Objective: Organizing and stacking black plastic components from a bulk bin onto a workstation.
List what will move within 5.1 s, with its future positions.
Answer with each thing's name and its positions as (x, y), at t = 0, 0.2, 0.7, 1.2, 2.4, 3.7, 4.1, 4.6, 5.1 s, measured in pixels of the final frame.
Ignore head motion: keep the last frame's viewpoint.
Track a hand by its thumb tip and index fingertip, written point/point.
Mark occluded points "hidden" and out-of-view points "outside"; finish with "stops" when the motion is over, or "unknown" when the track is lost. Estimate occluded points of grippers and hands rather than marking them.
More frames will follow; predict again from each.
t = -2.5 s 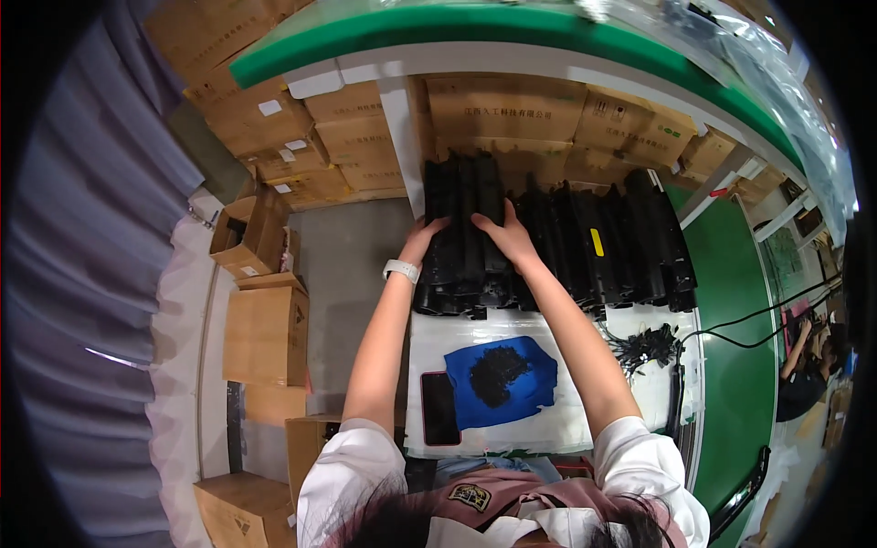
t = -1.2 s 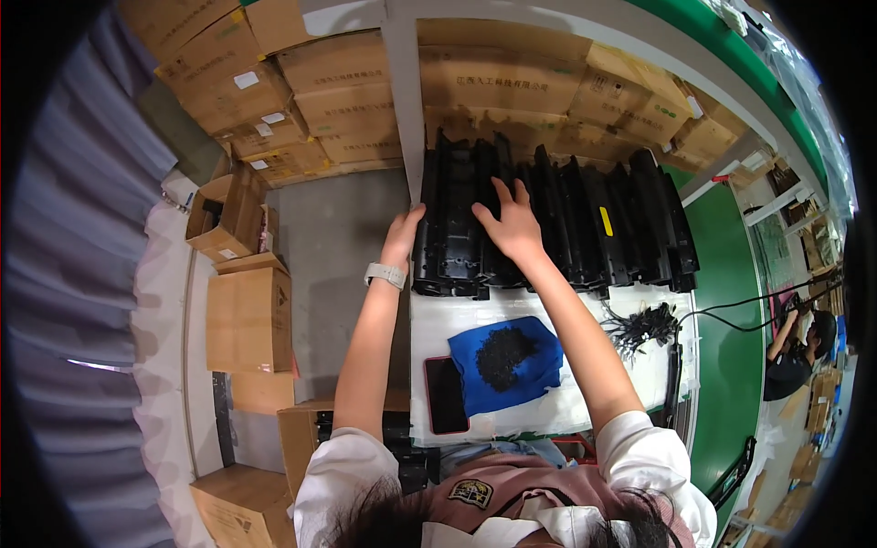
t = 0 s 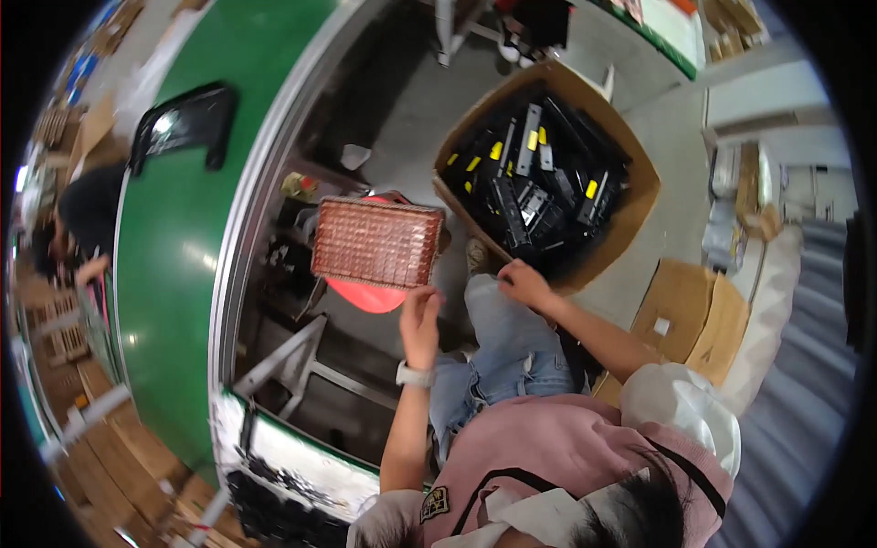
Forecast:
bunch of black plastic housings with yellow labels: (529, 140) (529, 140) (534, 128) (536, 142) (528, 199) (513, 194) (512, 188) (510, 186) (530, 189)
left hand: (431, 298)/(431, 292) (483, 234)/(476, 227) (528, 176)/(510, 158) (536, 168)/(506, 155) (531, 231)/(491, 232) (514, 219)/(511, 233) (517, 217)/(508, 220) (511, 224)/(511, 224) (531, 237)/(504, 220)
right hand: (499, 283)/(499, 277) (538, 247)/(541, 241) (574, 213)/(606, 198) (579, 212)/(609, 206) (567, 248)/(578, 243) (514, 236)/(527, 226) (516, 232)/(529, 211) (516, 238)/(520, 204) (531, 243)/(541, 219)

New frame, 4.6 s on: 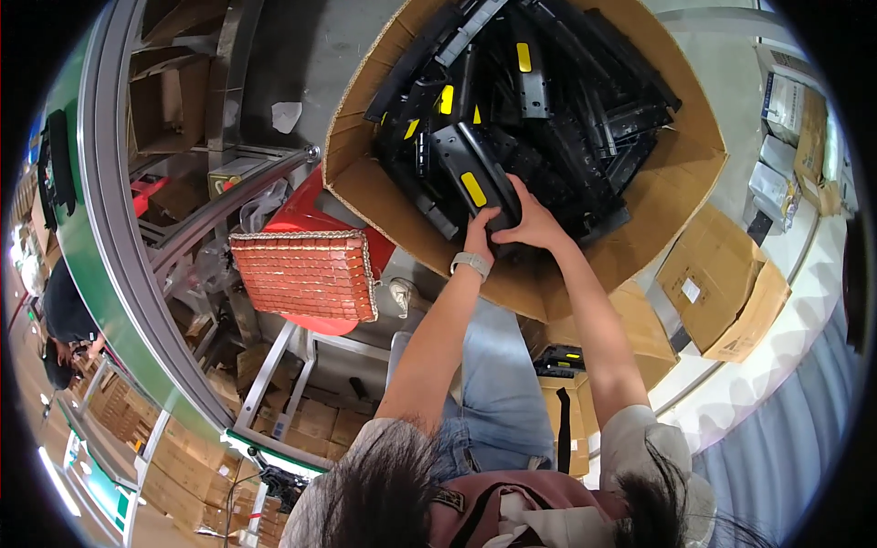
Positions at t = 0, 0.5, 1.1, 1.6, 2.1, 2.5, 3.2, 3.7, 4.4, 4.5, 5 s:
bunch of black plastic housings with yellow labels: (476, 178) (507, 199) (483, 178) (453, 142) (477, 134) (459, 133) (272, 456) (312, 512) (299, 515) (295, 521) (338, 544)
left hand: (493, 208)/(497, 200) (517, 244)/(482, 201) (492, 221)/(456, 185) (436, 184)/(407, 134) (458, 172)/(427, 111) (465, 212)/(410, 156) (334, 467)/(280, 448) (352, 514)/(327, 507) (311, 514)/(318, 517) (302, 521)/(315, 526) (335, 545)/(344, 539)
right hand: (497, 239)/(508, 174) (512, 267)/(538, 204) (487, 245)/(509, 186) (429, 203)/(445, 159) (446, 189)/(459, 153) (473, 238)/(473, 178) (356, 478)/(308, 433) (363, 522)/(328, 494) (315, 526)/(306, 502) (307, 530)/(305, 507) (334, 545)/(335, 536)

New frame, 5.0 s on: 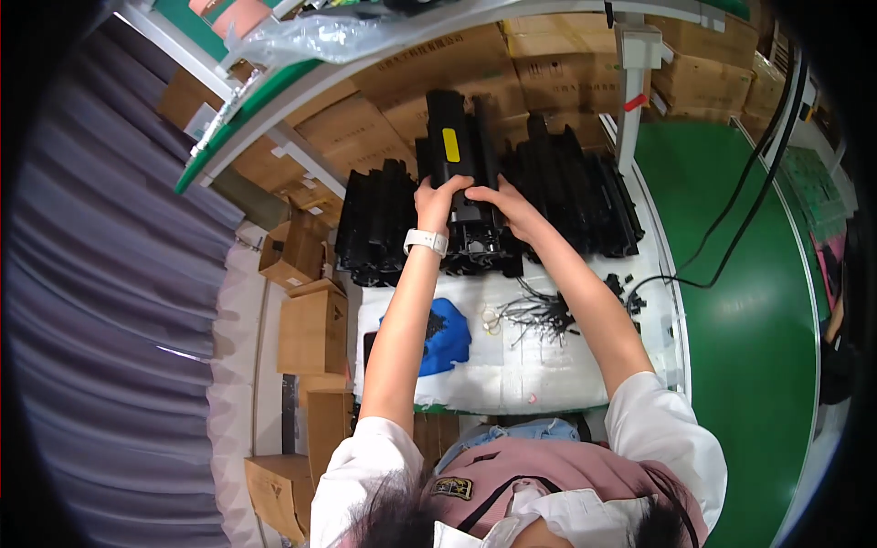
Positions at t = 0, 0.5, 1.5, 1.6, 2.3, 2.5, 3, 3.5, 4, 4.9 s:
bunch of black plastic housings with yellow labels: (459, 151) (470, 159) (499, 164) (499, 166) (509, 167) (509, 167) hidden hidden hidden hidden
bunch of black plastic housings: hidden hidden hidden hidden hidden hidden outside outside outside (480, 533)
left hand: (466, 178)/(456, 174) (467, 185)/(460, 180) (486, 208)/(473, 197) (486, 209)/(474, 198) (526, 399)/(540, 392) (514, 486)/(527, 490) (453, 544)/(456, 541) (465, 547)/outside (485, 538)/(496, 542) (478, 534)/(503, 536)
right hand: (469, 192)/(475, 176) (464, 202)/(496, 160) (507, 214)/(529, 182) (508, 216)/(529, 183) (514, 459)/(529, 456) (495, 496)/(508, 499) (431, 522)/(432, 523) (449, 531)/(444, 522) (443, 531)/(447, 525) (455, 515)/(448, 510)

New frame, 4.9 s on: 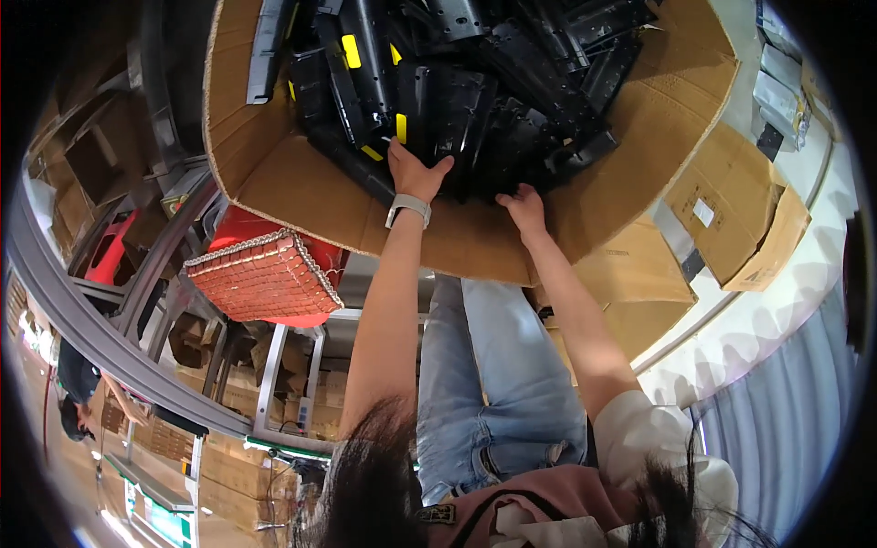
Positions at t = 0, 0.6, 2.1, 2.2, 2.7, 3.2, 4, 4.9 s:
bunch of black plastic housings: (452, 130) (468, 136) (528, 79) (525, 79) (505, 109) (507, 119) (420, 420) (317, 494)
left hand: (447, 157)/(395, 134) (462, 165)/(424, 139) (550, 138)/(522, 108) (548, 131)/(520, 104) (510, 159)/(499, 138) (501, 164)/(490, 135) (451, 474)/(383, 402) (345, 512)/(323, 487)
right hand: (492, 195)/(512, 182) (483, 185)/(503, 166) (565, 108)/(576, 81) (563, 102)/(576, 74) (541, 141)/(553, 84) (524, 148)/(540, 100) (484, 410)/(450, 346) (323, 494)/(289, 474)

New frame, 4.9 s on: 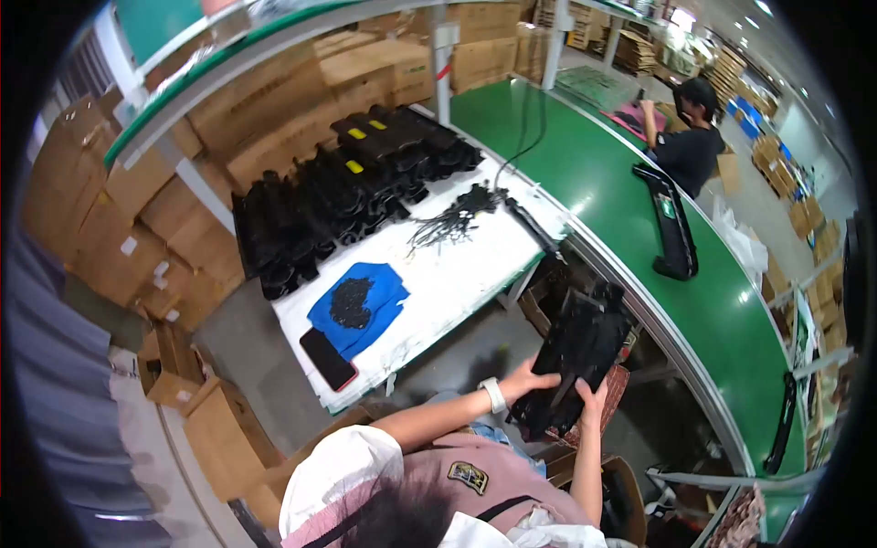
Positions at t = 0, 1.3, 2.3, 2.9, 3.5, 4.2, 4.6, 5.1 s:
bunch of black plastic housings: (575, 359) (299, 195) (289, 192) (291, 199) (295, 200) (295, 200) hidden hidden
left hand: (560, 377)/(561, 353) (278, 199)/(268, 208) (231, 228)/(223, 242) (267, 231)/(261, 243) (247, 237)/(238, 252) (514, 244)/(518, 233) (561, 454)/(561, 454) (560, 514)/(568, 510)
right hand: (577, 381)/(593, 356) (295, 178)/(318, 160) (298, 177)/(315, 145) (302, 188)/(314, 150) (321, 185)/(327, 156) (512, 404)/(525, 400) (512, 486)/(517, 487) outside

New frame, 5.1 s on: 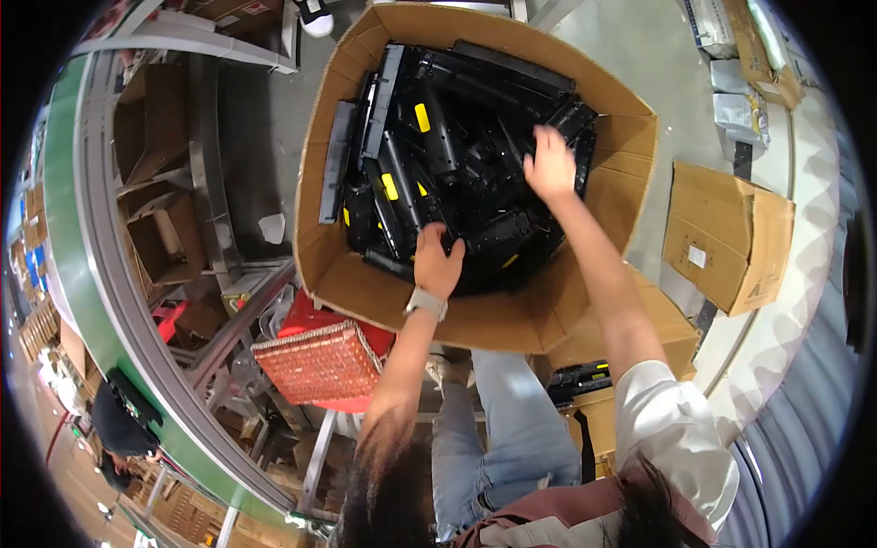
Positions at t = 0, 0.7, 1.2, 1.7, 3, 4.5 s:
bunch of black plastic housings with yellow labels: (452, 116) (459, 118) (456, 129) (454, 125) (458, 253) outside
left hand: (457, 241)/(440, 227) (442, 127)/(407, 135) (448, 134)/(416, 136) (441, 113)/(437, 125) (457, 300)/(445, 275) outside
right hand: (525, 158)/(537, 128) (493, 124)/(495, 80) (486, 143)/(489, 113) (490, 111)/(480, 125) (483, 293)/(494, 232) outside

